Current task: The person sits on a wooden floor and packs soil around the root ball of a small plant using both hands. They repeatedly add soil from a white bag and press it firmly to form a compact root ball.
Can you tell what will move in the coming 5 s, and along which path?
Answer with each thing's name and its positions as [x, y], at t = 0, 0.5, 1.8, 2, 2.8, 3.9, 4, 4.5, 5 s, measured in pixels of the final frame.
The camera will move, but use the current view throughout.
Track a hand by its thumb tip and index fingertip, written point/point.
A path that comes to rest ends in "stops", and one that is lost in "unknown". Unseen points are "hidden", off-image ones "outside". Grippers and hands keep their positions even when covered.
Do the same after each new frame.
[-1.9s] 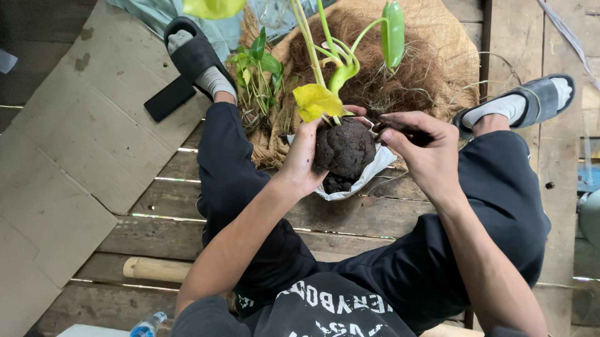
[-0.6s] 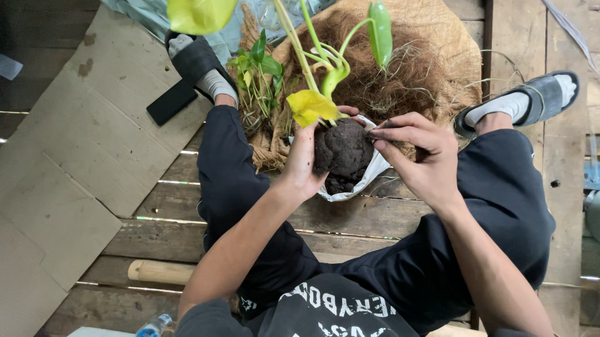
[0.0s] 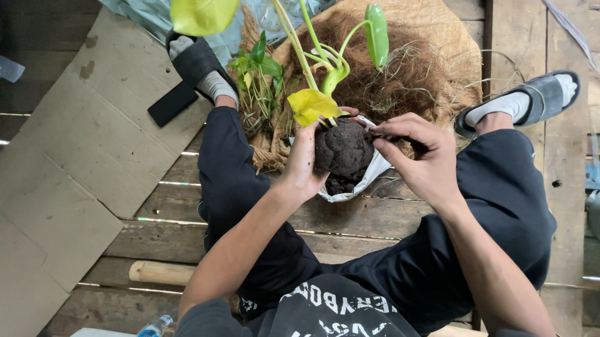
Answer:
leafy plant with soil root ball: [343, 145] [343, 146] [338, 137] [327, 134] [331, 133] [319, 122] [322, 122] [334, 131] [338, 134]
small clump of dark soil: hidden hidden hidden hidden hidden [365, 115] [355, 124] [372, 132] [373, 138]
left hand: [322, 113]/[352, 111] [325, 113]/[352, 113] [312, 105]/[340, 104] [300, 101]/[330, 100] [304, 99]/[333, 100] [285, 106]/[305, 95] [286, 107]/[306, 95] [303, 109]/[328, 101] [310, 110]/[336, 107]
right hand: [376, 145]/[376, 131] [377, 146]/[375, 131] [386, 120]/[389, 95] [348, 141]/[348, 119] [374, 133]/[374, 131] [373, 129]/[372, 102] [357, 144]/[363, 115] [362, 159]/[370, 133] [363, 159]/[367, 140]

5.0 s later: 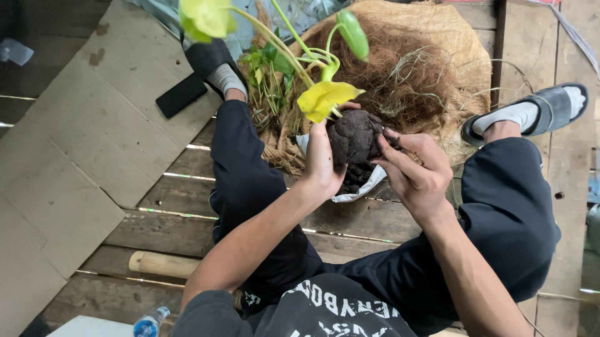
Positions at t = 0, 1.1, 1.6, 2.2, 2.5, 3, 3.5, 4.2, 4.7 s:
right hand: [376, 159]/[382, 139] [386, 154]/[377, 135] [378, 165]/[381, 139] [377, 162]/[378, 140] [375, 165]/[378, 143] [373, 163]/[375, 144] [374, 160]/[371, 143] [379, 159]/[392, 129] [375, 160]/[384, 141]

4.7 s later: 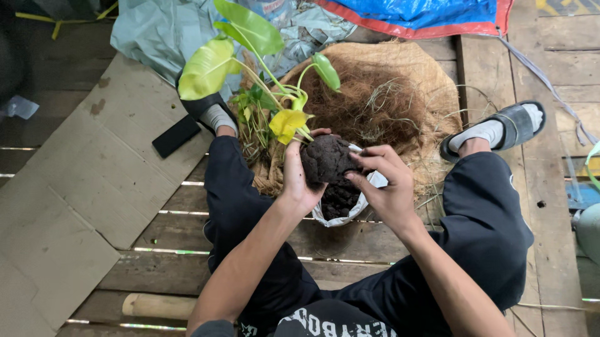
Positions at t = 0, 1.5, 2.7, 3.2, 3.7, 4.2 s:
right hand: [349, 177]/[355, 159] [357, 175]/[367, 130] [349, 171]/[351, 144] [349, 178]/[350, 148] [347, 179]/[350, 153] [350, 177]/[353, 161]

